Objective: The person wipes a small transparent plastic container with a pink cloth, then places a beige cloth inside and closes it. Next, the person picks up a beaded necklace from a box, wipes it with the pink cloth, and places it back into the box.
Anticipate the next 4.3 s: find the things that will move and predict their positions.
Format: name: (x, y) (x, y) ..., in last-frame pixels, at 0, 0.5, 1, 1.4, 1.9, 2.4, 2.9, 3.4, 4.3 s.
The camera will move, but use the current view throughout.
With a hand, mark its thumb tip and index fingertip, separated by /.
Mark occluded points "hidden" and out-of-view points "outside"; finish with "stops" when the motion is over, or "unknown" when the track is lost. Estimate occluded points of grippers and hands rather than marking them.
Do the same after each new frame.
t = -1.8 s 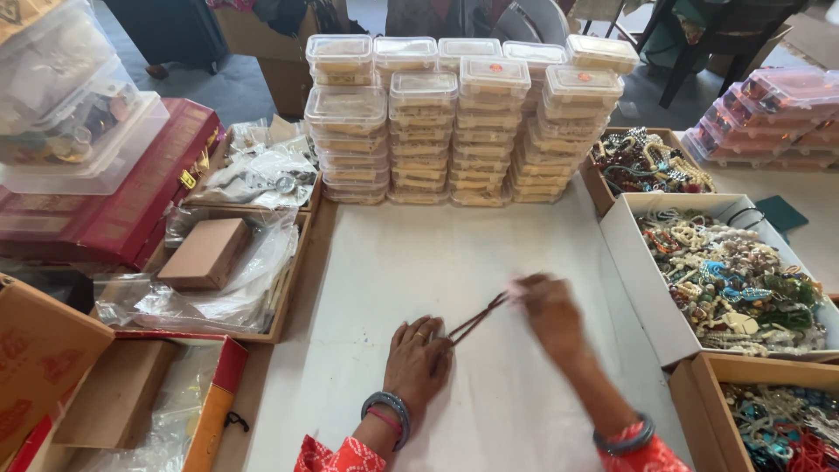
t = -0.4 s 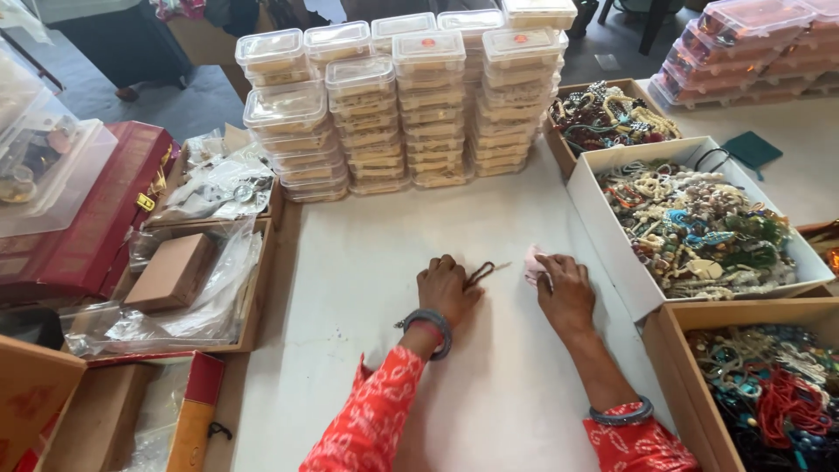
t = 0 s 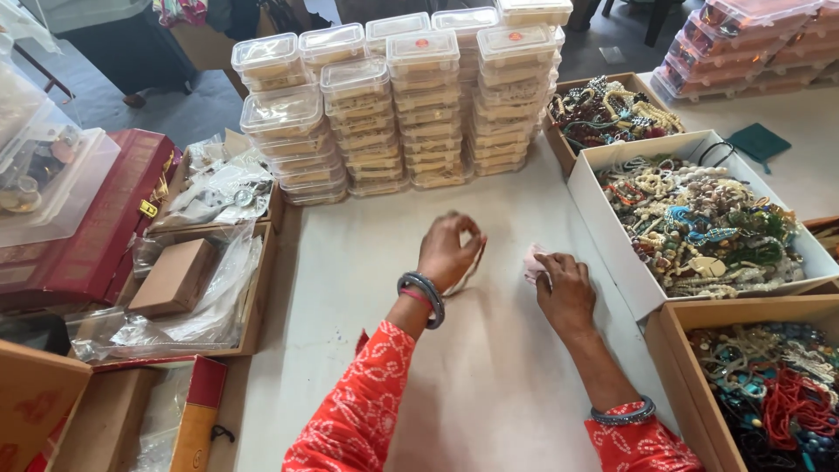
dark brown beaded necklace: (475, 260) (457, 306) (471, 289) (467, 291) (466, 292) (462, 305) (489, 284) (464, 274) (450, 319)
pink cloth: (534, 262) (533, 264) (435, 318) (424, 324) (426, 323) (536, 271) (536, 272) (533, 272) (483, 269)
left hand: (483, 238)/(474, 239) (416, 339)/(411, 319) (426, 357)/(423, 340) (420, 352)/(428, 330) (424, 354)/(429, 337) (410, 327)/(405, 311) (471, 292)/(470, 285) (448, 293)/(454, 287) (429, 361)/(434, 347)
right hand: (542, 277)/(538, 258) (542, 277)/(538, 257) (457, 328)/(437, 315) (450, 333)/(434, 320) (452, 328)/(437, 314) (547, 287)/(542, 268) (545, 288)/(539, 267) (543, 287)/(538, 268) (491, 278)/(481, 264)

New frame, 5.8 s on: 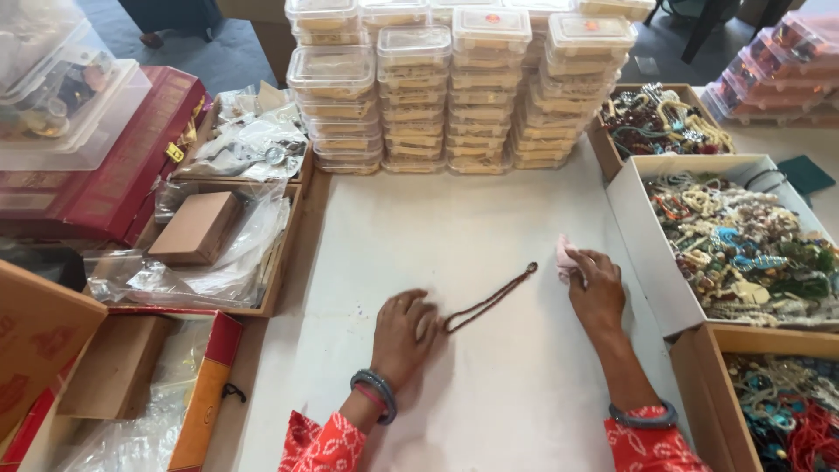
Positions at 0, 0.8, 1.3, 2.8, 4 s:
dark brown beaded necklace: (489, 302) (525, 271) (485, 292) (514, 286) (523, 288)
pink cloth: (565, 258) (559, 261) (562, 256) (471, 308) (467, 308)
left hand: (437, 320)/(433, 309) (531, 248)/(520, 252) (435, 316)/(431, 311) (458, 355)/(460, 340) (454, 351)/(458, 338)
right hand: (574, 273)/(569, 252) (569, 276)/(562, 254) (571, 274)/(565, 254) (492, 324)/(479, 309) (477, 332)/(466, 314)

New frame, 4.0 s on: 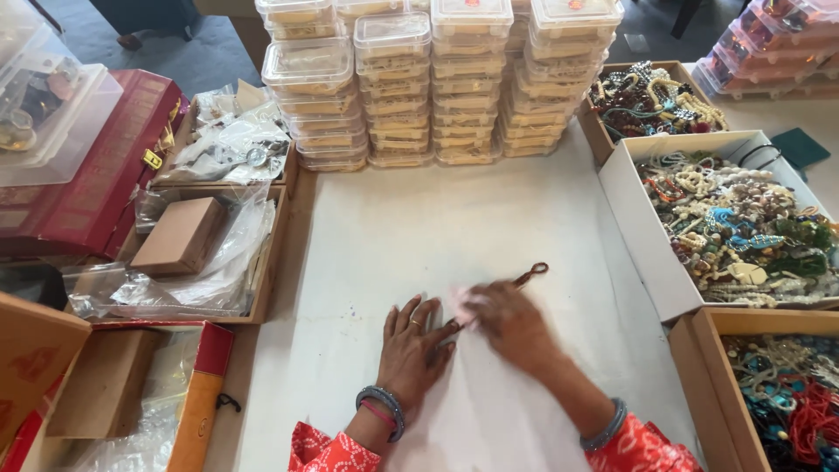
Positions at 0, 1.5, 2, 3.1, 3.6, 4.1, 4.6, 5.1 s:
dark brown beaded necklace: (519, 281) (510, 278) (484, 301) (519, 280) (480, 302) (500, 296) (484, 302) (484, 302)
pink cloth: (463, 304) (565, 250) (513, 271) (478, 296) (512, 275) (604, 261) (633, 291) (633, 291)
left hand: (451, 348)/(454, 334) (467, 275)/(457, 273) (472, 343)/(468, 312) (455, 330)/(456, 319) (456, 329)/(458, 317) (454, 330)/(454, 319) (454, 331)/(453, 317) (465, 320)/(461, 297)
right hand: (473, 328)/(461, 310) (566, 272)/(564, 253) (520, 285)/(513, 272) (495, 309)/(482, 297) (525, 296)/(513, 280) (600, 279)/(595, 268) (526, 293)/(523, 287) (514, 292)/(515, 286)

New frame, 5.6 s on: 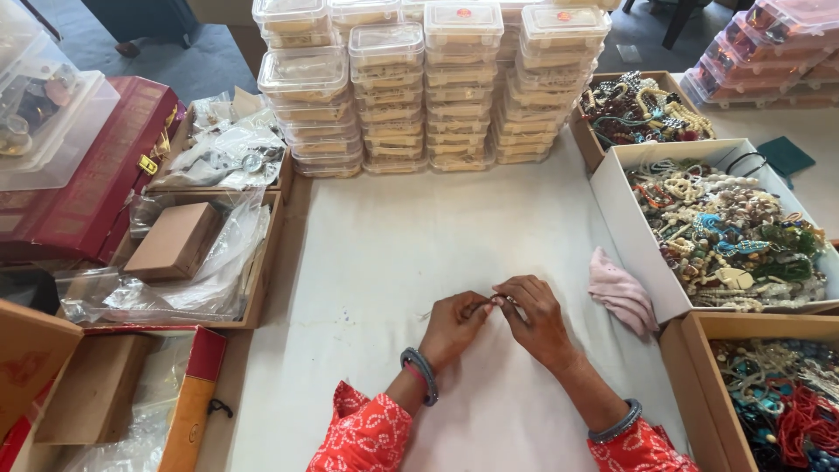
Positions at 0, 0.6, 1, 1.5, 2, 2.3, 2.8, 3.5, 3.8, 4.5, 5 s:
left hand: (491, 309)/(489, 303) (442, 274)/(455, 284) (441, 274)/(458, 276) (469, 287)/(485, 309) (473, 294)/(484, 316) (474, 296)/(482, 321) (455, 276)/(474, 276) (485, 307)/(491, 311) (489, 308)/(492, 317) (455, 275)/(468, 277) (457, 274)/(470, 270)
right hand: (499, 299)/(497, 290) (504, 295)/(508, 285) (505, 294)/(506, 289) (486, 314)/(482, 292) (526, 281)/(521, 273) (532, 277)/(529, 268) (502, 296)/(503, 288) (495, 307)/(493, 297) (493, 310)/(493, 302) (488, 309)/(487, 296) (493, 306)/(493, 289)

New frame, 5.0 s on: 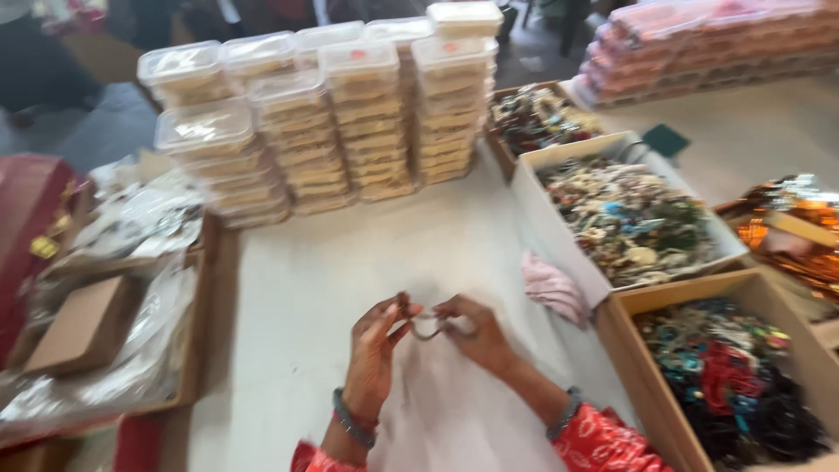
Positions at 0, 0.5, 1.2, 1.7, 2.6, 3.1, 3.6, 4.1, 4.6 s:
left hand: (392, 304)/(406, 297) (401, 311)/(415, 305) (422, 324)/(428, 324) (405, 314)/(420, 315) (393, 308)/(407, 304) (422, 327)/(429, 317) (425, 337)/(430, 321) (423, 334)/(424, 320) (423, 334)/(417, 304)
right hand: (436, 327)/(433, 311) (438, 331)/(428, 320) (439, 321)/(434, 308) (424, 342)/(422, 313) (433, 329)/(425, 315) (430, 329)/(427, 314) (430, 346)/(421, 309) (426, 341)/(421, 309) (433, 333)/(422, 301)

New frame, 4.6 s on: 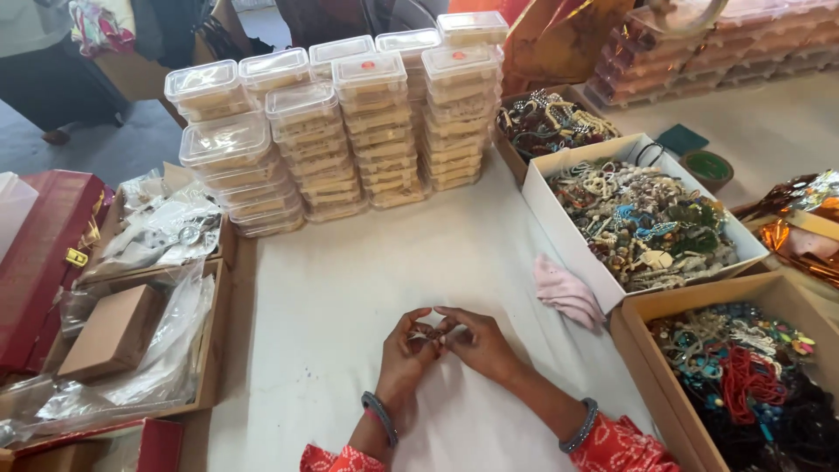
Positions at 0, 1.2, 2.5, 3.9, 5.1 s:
dark brown beaded necklace: (431, 334) (439, 326) (438, 326) (445, 325) (447, 314)
pink cloth: (565, 291) (565, 291) (565, 291) (543, 278) (599, 451)
right hand: (447, 339)/(436, 307) (449, 326)/(444, 323) (460, 315)/(457, 300) (552, 300)/(544, 278) (618, 457)/(601, 433)

